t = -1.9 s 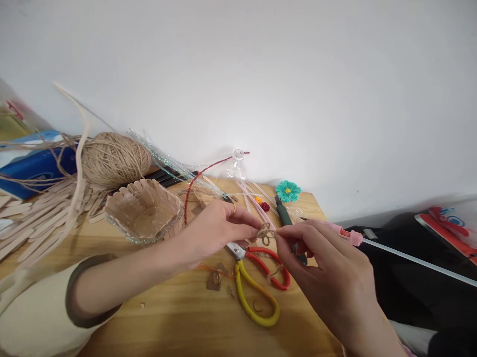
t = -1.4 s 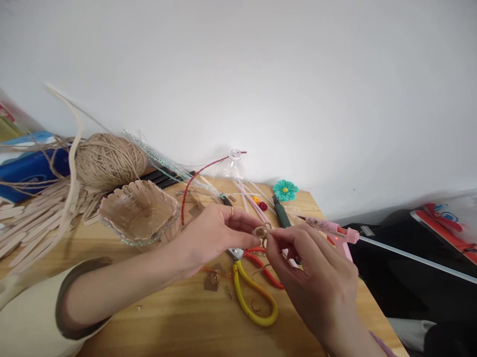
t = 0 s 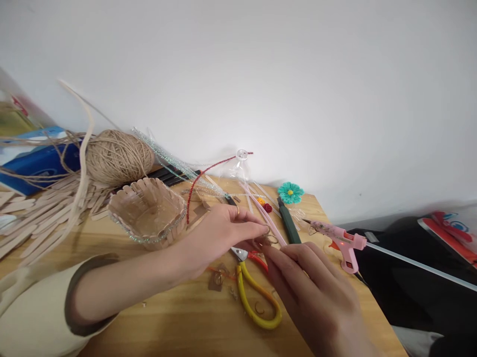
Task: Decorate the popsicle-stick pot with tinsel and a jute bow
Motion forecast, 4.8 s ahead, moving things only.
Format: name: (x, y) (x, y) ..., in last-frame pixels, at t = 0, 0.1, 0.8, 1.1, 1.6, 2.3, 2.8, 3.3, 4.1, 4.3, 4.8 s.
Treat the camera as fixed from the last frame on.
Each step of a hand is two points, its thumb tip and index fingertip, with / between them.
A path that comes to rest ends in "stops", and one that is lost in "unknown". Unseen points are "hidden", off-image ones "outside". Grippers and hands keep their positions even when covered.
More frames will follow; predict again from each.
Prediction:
small jute twine bow: (267, 238) (268, 236) (268, 240) (269, 242) (271, 237) (268, 225) (269, 225) (273, 225) (271, 225) (270, 226) (268, 231)
left hand: (270, 228)/(270, 234) (266, 237)/(271, 233) (266, 245)/(267, 240) (261, 247)/(271, 247) (275, 251)/(277, 227) (266, 227)/(261, 222) (273, 230)/(267, 218) (270, 215)/(275, 217) (274, 222)/(269, 228) (273, 221)/(268, 229) (269, 220)/(269, 227)
right hand: (272, 264)/(260, 253) (274, 261)/(261, 253) (283, 251)/(277, 251) (284, 239)/(280, 228) (277, 235)/(285, 252) (276, 229)/(276, 245) (273, 233)/(271, 249) (278, 230)/(280, 246) (272, 238)/(271, 234) (269, 243)/(267, 237) (273, 250)/(261, 243)

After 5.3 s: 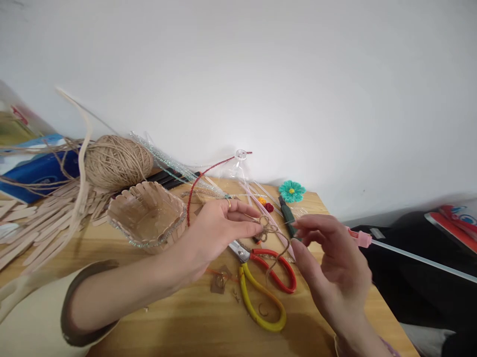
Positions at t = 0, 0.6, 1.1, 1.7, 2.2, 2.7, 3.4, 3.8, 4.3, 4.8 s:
small jute twine bow: (263, 228) (267, 229) (274, 222) (261, 213) (258, 214) (265, 217) (262, 218) stops
left hand: (267, 226)/(260, 218) (267, 225)/(259, 218) (271, 217)/(268, 213) (262, 214)/(256, 214) (259, 214)/(261, 213) (264, 217)/(262, 216) (266, 220)/(268, 219) (260, 217)/(261, 208) (262, 220)/(258, 217) (263, 217)/(263, 211)
right hand: (295, 238)/(296, 224) (272, 230)/(270, 237) (276, 228)/(276, 233) (291, 237)/(287, 222) (290, 244)/(280, 240) (275, 223)/(274, 227) (270, 222)/(264, 213) (286, 221)/(269, 222) (274, 235)/(265, 238) (275, 234)/(274, 235)

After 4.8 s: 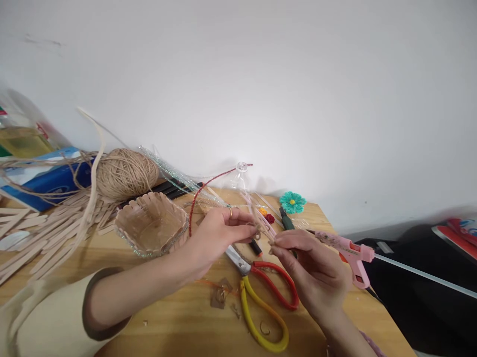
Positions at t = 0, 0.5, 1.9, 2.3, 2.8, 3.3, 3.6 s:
small jute twine bow: (260, 231) (261, 231) (265, 233) (266, 234) (267, 236) (268, 237) (266, 241)
left hand: (262, 229)/(263, 223) (263, 233)/(264, 230) (266, 233)/(258, 226) (268, 232)/(264, 231) (268, 232)/(265, 233) (267, 233)/(263, 223) (265, 239)/(261, 238)
right hand: (275, 246)/(273, 247) (271, 238)/(261, 234) (268, 233)/(268, 245) (269, 236)/(267, 245) (264, 239)/(263, 246) (265, 240)/(267, 246) (266, 245)/(268, 250)

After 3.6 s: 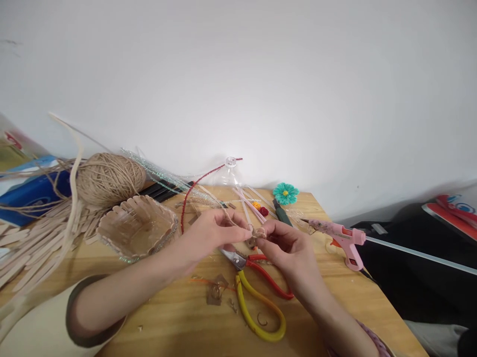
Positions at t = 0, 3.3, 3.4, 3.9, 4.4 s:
small jute twine bow: (255, 235) (265, 231) (267, 234) (268, 238) (268, 238)
pink hot glue gun: (344, 235) hidden (320, 231) (299, 224) (296, 223)
left hand: (253, 232)/(249, 232) (261, 230)/(258, 229) (263, 233)/(258, 232) (263, 237)/(262, 237) (265, 239)/(260, 239)

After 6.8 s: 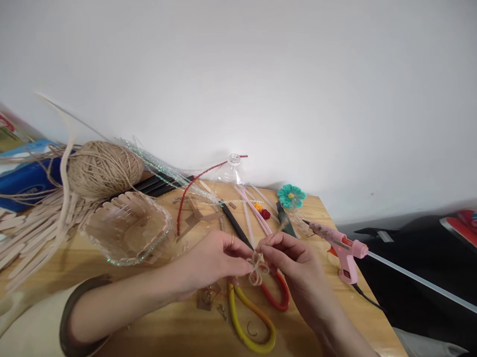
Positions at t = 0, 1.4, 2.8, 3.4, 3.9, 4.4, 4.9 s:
small jute twine bow: (258, 268) (255, 261) (258, 260) (252, 252) stops
left hand: (254, 270)/(259, 269) (255, 265)/(252, 257) (258, 262)/(255, 259) (253, 239)/(258, 243) (256, 248)/(251, 244) (250, 238)/(253, 245) (251, 250)/(249, 244)
right hand: (259, 245)/(262, 251) (266, 253)/(267, 254) (270, 251)/(276, 249) (274, 258)/(272, 256) (274, 259)/(265, 258) (270, 256)/(264, 254) (272, 255)/(263, 256)

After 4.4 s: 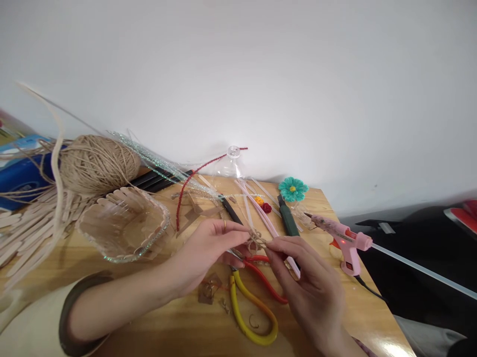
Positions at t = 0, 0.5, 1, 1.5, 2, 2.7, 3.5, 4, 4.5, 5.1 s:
left hand: (252, 233)/(255, 239) (253, 244)/(250, 238) (254, 237)/(250, 237) (250, 241)/(250, 241) (252, 237)/(252, 237) (252, 242)/(254, 241) (257, 238)/(254, 238) (254, 243)/(257, 242) (255, 247)/(251, 248) (251, 244)/(253, 245)
right hand: (272, 251)/(266, 249) (275, 249)/(265, 251) (264, 247)/(261, 250) (265, 248)/(259, 256) (261, 244)/(259, 246) (263, 250)/(254, 251) (285, 238)/(281, 239) (260, 242)/(258, 250) (256, 247)/(254, 255) (253, 243)/(257, 249)

